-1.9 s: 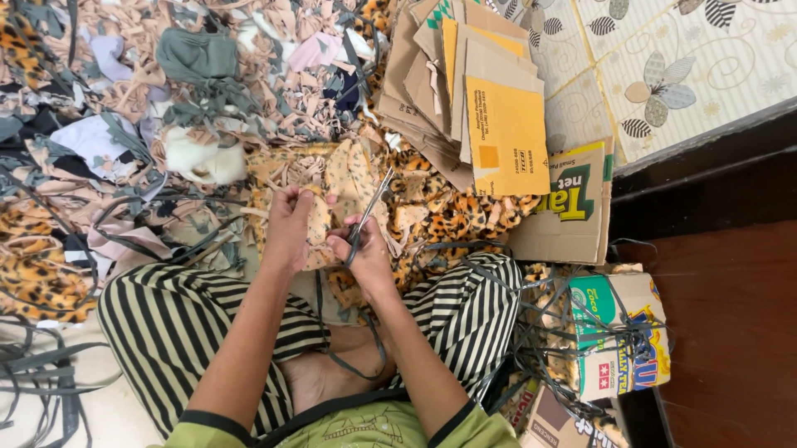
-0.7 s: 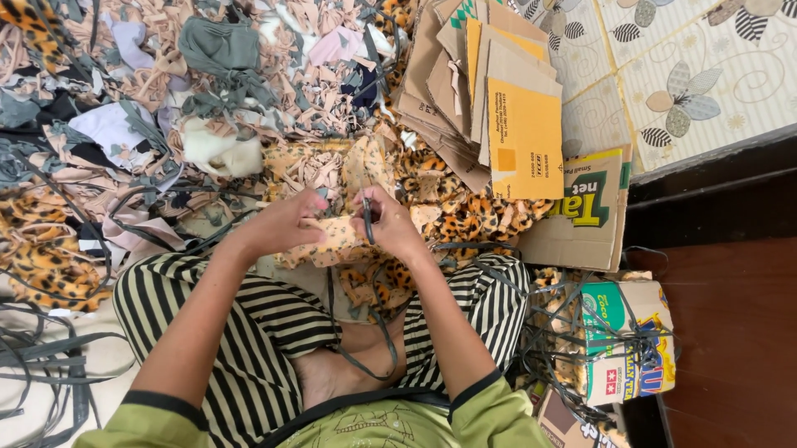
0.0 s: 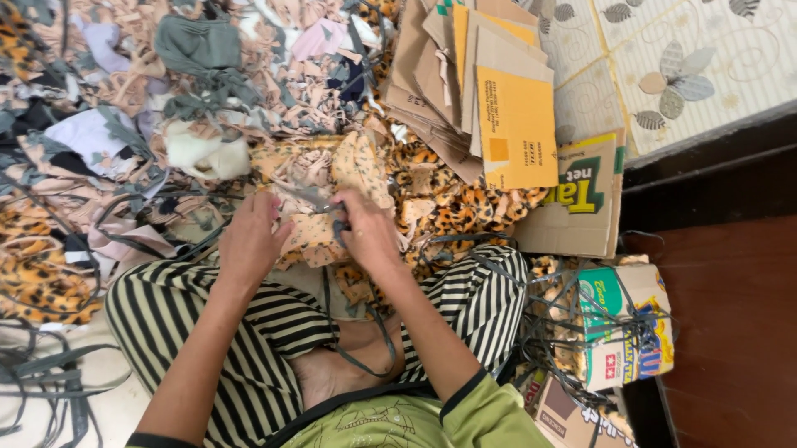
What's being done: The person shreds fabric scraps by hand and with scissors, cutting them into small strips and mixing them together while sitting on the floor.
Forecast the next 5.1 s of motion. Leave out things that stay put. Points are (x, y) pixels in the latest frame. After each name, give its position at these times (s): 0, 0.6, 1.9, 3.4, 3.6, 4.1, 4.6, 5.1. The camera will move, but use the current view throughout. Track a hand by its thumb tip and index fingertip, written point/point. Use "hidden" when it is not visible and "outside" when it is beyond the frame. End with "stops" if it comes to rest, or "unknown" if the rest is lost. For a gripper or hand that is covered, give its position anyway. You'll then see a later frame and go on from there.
metal scissors with black handles: (326, 207) (441, 239) (398, 295) (434, 269) (423, 264) (464, 267) (454, 281) (481, 278)
long peach-backed leopard fabric strip: hidden hidden hidden hidden hidden hidden (453, 228) (442, 272)
left hand: (292, 223)/(275, 209) (413, 229)/(419, 218) (410, 244)/(427, 254) (419, 260)/(418, 257) (412, 257)/(411, 256) (429, 254)/(434, 245) (452, 236)/(453, 232) (436, 345)/(434, 324)
right hand: (342, 233)/(336, 203) (425, 264)/(439, 244) (410, 287)/(405, 276) (429, 287)/(417, 289) (416, 285)/(413, 283) (434, 278)/(455, 259) (429, 286)/(446, 274) (447, 278)/(460, 275)

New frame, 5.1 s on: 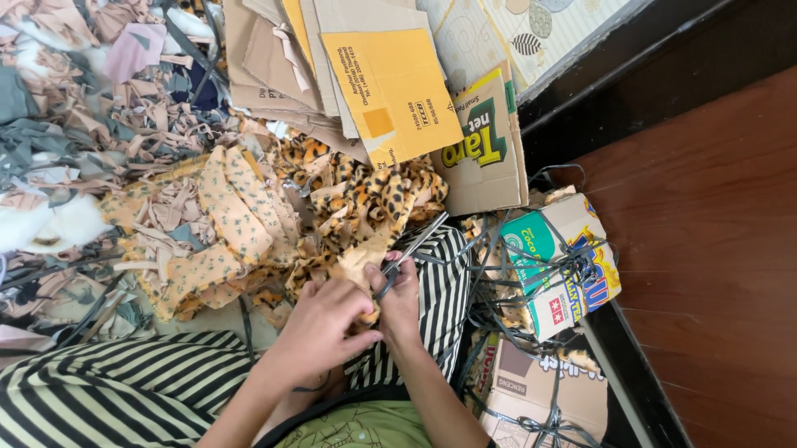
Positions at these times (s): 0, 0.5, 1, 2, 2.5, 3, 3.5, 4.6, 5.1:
metal scissors with black handles: (405, 256) (377, 277) (401, 246) (360, 274) (374, 301) (349, 286) (344, 274) (331, 278) (392, 258)
long peach-backed leopard fabric strip: (362, 263) (340, 262) (356, 248) (325, 233) (322, 239) (335, 252) (352, 251) (348, 253) (323, 250)
left hand: (376, 338)/(368, 318) (337, 245)/(340, 213) (334, 297)/(326, 277) (309, 255)/(320, 239) (308, 273)/(322, 248) (323, 284)/(341, 257) (336, 281)/(354, 250) (331, 292)/(350, 251) (304, 289)/(312, 261)
right hand: (367, 268)/(383, 260) (335, 291)/(357, 279) (360, 248)/(387, 236) (334, 298)/(341, 282) (376, 340)/(378, 316) (362, 326)/(351, 309) (354, 312)/(340, 296) (328, 304)/(335, 310) (355, 281)/(375, 265)

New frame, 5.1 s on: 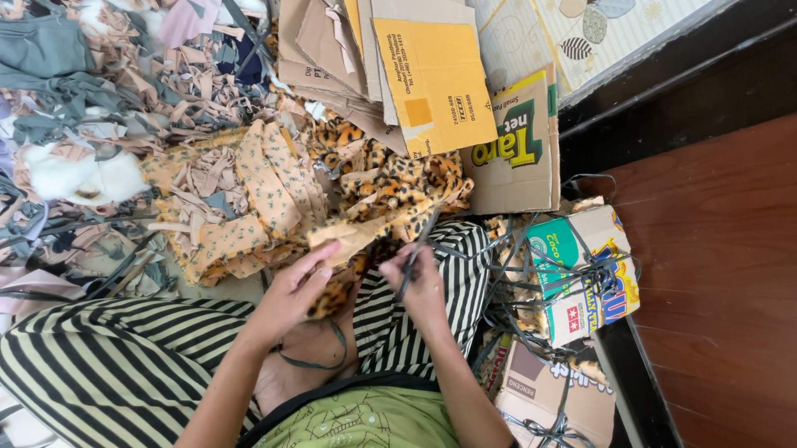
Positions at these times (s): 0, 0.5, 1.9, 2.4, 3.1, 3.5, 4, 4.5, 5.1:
metal scissors with black handles: (417, 249) (397, 230) (401, 248) (400, 257) (394, 302) (381, 296) (378, 282) stops
long peach-backed leopard fabric strip: (352, 234) (366, 257) (366, 257) (367, 260) (352, 269) (349, 274) (354, 278) (361, 281) (360, 288)
left hand: (331, 269)/(340, 243) (350, 282)/(348, 273) (368, 252)/(371, 244) (354, 252)/(343, 241) (355, 261)/(360, 250) (354, 276)/(370, 255) (365, 282)/(378, 255) (375, 284)/(389, 257) (375, 285)/(392, 261)
right hand: (380, 267)/(399, 254) (396, 246)/(396, 224) (378, 267)/(380, 259) (358, 280)/(375, 267) (391, 340)/(389, 326) (378, 335)/(375, 319) (376, 314)/(367, 302) (369, 306)/(365, 299) (382, 304)/(379, 306)

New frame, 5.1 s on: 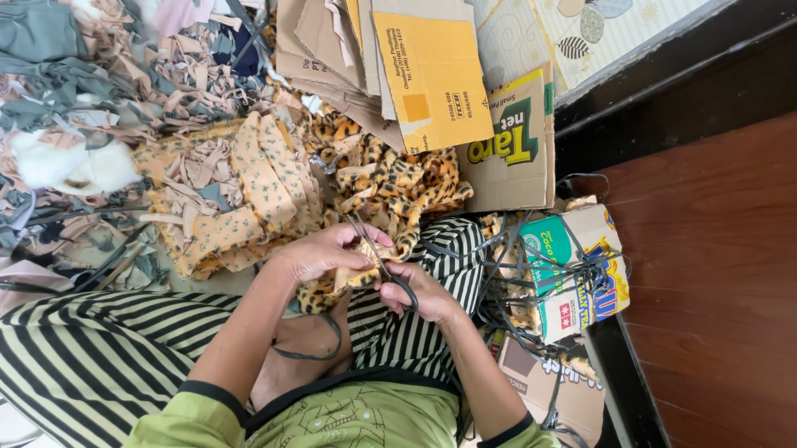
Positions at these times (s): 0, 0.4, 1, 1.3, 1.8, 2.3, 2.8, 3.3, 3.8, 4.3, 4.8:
metal scissors with black handles: (380, 264) (383, 241) (418, 202) (308, 183) (256, 165) (254, 176) (360, 191) (318, 259) (362, 224) (365, 231) (345, 234)
long peach-backed leopard fabric strip: (357, 268) (360, 262) (336, 261) (231, 188) (201, 152) (214, 151) (191, 143) stops
wide peach-backed leopard fabric piece: hidden hidden hidden hidden hidden hidden hidden (326, 237) (327, 236) (318, 216) (316, 229)
left hand: (372, 268)/(388, 246) (386, 265)/(396, 229) (317, 272)/(314, 265) (218, 164)/(208, 155) (202, 113)/(171, 86) (208, 125)/(204, 114) (244, 160)/(215, 129) (328, 211)/(329, 224) (317, 244)/(313, 239) (314, 216)/(310, 189) (332, 222)/(323, 211)
right hand: (378, 287)/(376, 290) (371, 262)/(381, 270) (382, 243)/(395, 222) (281, 214)/(295, 199) (234, 195)/(252, 181) (232, 203)/(256, 187) (367, 219)/(370, 187) (322, 260)/(326, 249) (351, 242)/(354, 226) (348, 264)/(352, 247) (336, 255)/(332, 258)

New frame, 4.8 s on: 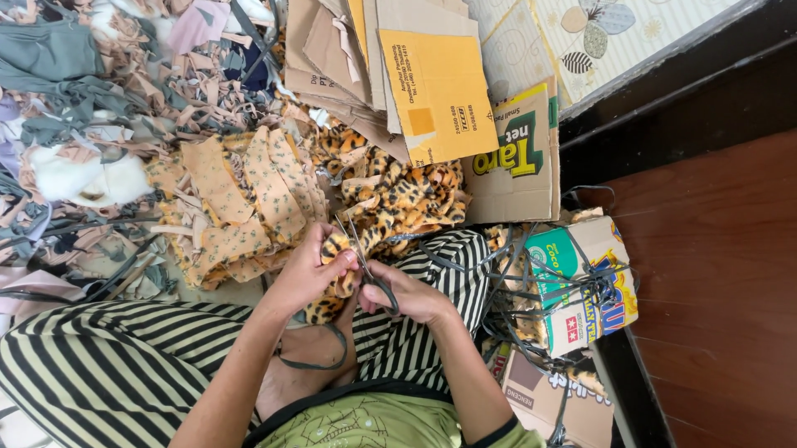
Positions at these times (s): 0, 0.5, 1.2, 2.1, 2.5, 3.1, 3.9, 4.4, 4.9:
metal scissors with black handles: (365, 264) (359, 263) (358, 253) (409, 245) (410, 237) (386, 265) (354, 248) stops
wide peach-backed leopard fabric piece: (336, 259) (334, 264) (335, 264) (324, 260) (332, 249) (329, 203) (320, 196) (325, 202) (331, 201)
left hand: (353, 252)/(343, 239) (351, 262)/(345, 250) (351, 261)/(349, 249) (298, 271)/(303, 253) (312, 229)/(328, 206) (346, 210)/(336, 197) (344, 226)/(304, 193) (349, 233)/(308, 191) (356, 238)/(320, 192)
right hand: (357, 287)/(351, 287) (351, 293)/(354, 292) (353, 284)/(359, 281) (395, 243)/(390, 246) (372, 242)/(389, 236) (370, 274)/(362, 275) (341, 271)/(341, 268) (337, 274)/(341, 274) (342, 269)/(346, 271)

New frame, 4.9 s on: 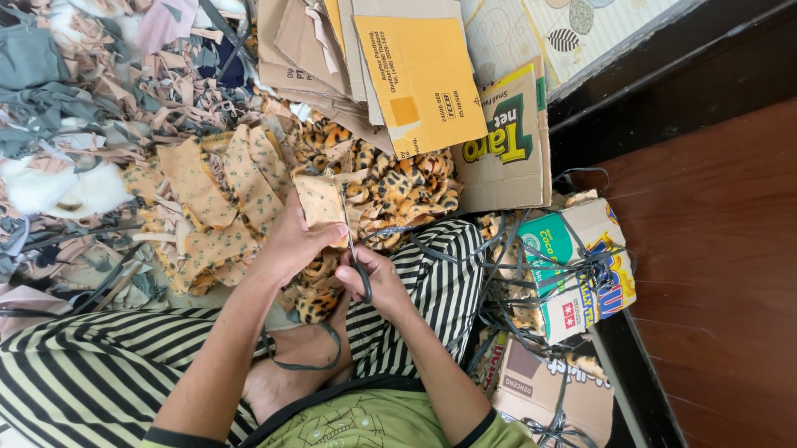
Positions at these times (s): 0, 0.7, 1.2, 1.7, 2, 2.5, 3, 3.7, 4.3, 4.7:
metal scissors with black handles: (351, 244) (345, 239) (379, 223) (268, 177) (181, 160) (184, 161) (230, 147) (229, 146) (242, 202) (234, 231)
wide peach-backed leopard fabric piece: (320, 202) (313, 206) (331, 212) (237, 227) (190, 206) (193, 201) (223, 184) stops
left hand: (347, 239)/(308, 193) (333, 226)/(302, 193) (348, 245)/(332, 198) (231, 249)/(227, 235) (185, 226)/(166, 219) (194, 225)/(175, 214) (233, 204)/(199, 175) (247, 200)/(209, 175) (233, 231)/(195, 190) (268, 262)/(215, 211)
right hand: (336, 270)/(340, 271) (324, 265)/(327, 254) (358, 233)/(351, 230) (239, 210)/(252, 185) (197, 190)/(193, 168) (192, 195)/(189, 166) (230, 193)/(241, 169) (231, 175)/(237, 159) (243, 228)/(234, 205) (255, 238)/(239, 227)

